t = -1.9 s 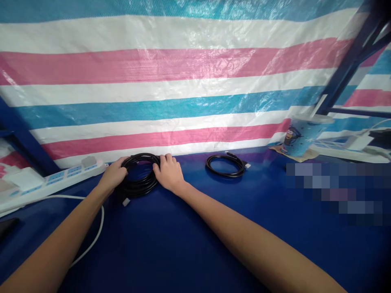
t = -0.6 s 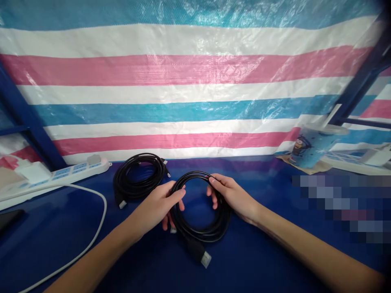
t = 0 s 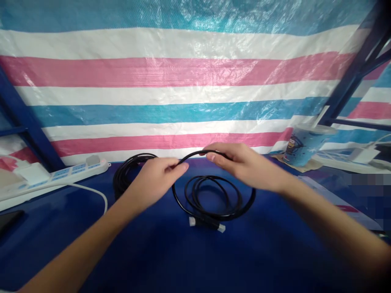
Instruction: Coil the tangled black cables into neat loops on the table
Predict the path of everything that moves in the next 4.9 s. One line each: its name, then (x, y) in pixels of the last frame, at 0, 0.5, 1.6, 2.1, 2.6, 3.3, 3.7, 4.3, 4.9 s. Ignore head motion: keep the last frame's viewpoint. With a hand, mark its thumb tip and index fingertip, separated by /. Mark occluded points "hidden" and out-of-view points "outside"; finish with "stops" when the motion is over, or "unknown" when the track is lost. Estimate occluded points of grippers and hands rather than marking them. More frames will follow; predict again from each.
black HDMI cable: (213, 191) (182, 109) (209, 168) (199, 130) (189, 120) (188, 122) (183, 112) (208, 138) (206, 112)
left hand: (186, 162)/(177, 176) (129, 63)/(137, 65) unknown
right hand: (208, 151)/(203, 154) (201, 81)/(193, 84) (194, 131)/(186, 135) (213, 101)/(206, 101) (199, 115)/(195, 111) (206, 84)/(194, 95) unknown

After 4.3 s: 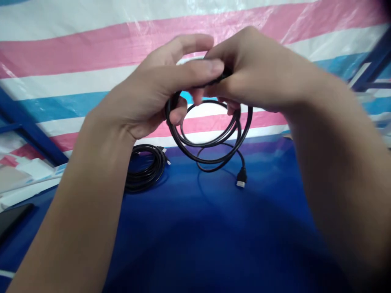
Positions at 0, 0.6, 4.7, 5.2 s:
black HDMI cable: (210, 120) (197, 88) (230, 109) (225, 90)
left hand: (216, 60)/(222, 56) outside/(154, 53) (200, 22)/(184, 39) (191, 23)/(181, 49)
right hand: (209, 92)/(214, 96) (198, 38)/(202, 59) unknown

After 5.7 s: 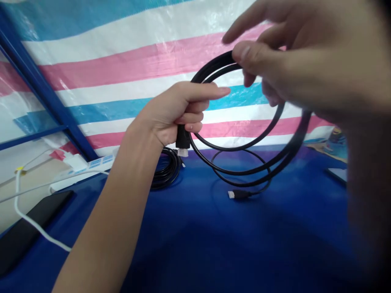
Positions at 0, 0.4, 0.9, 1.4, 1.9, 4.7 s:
black HDMI cable: (247, 120) (220, 110) (209, 108) (204, 141) (191, 91) (218, 109)
left hand: (226, 87)/(202, 92) (192, 41)/(201, 64) (180, 46)/(188, 65) (224, 79)/(197, 100) (152, 75)/(155, 92) (225, 96)/(206, 95)
right hand: (241, 52)/(222, 56) (229, 38)/(218, 64) (214, 30)/(216, 77) (194, 100)/(216, 115) (215, 51)/(205, 75) (228, 90)/(220, 78)

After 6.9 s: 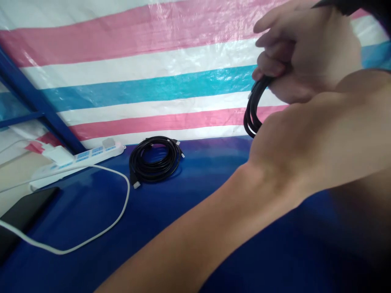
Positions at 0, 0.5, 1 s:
black HDMI cable: (275, 91) (283, 87) (234, 135)

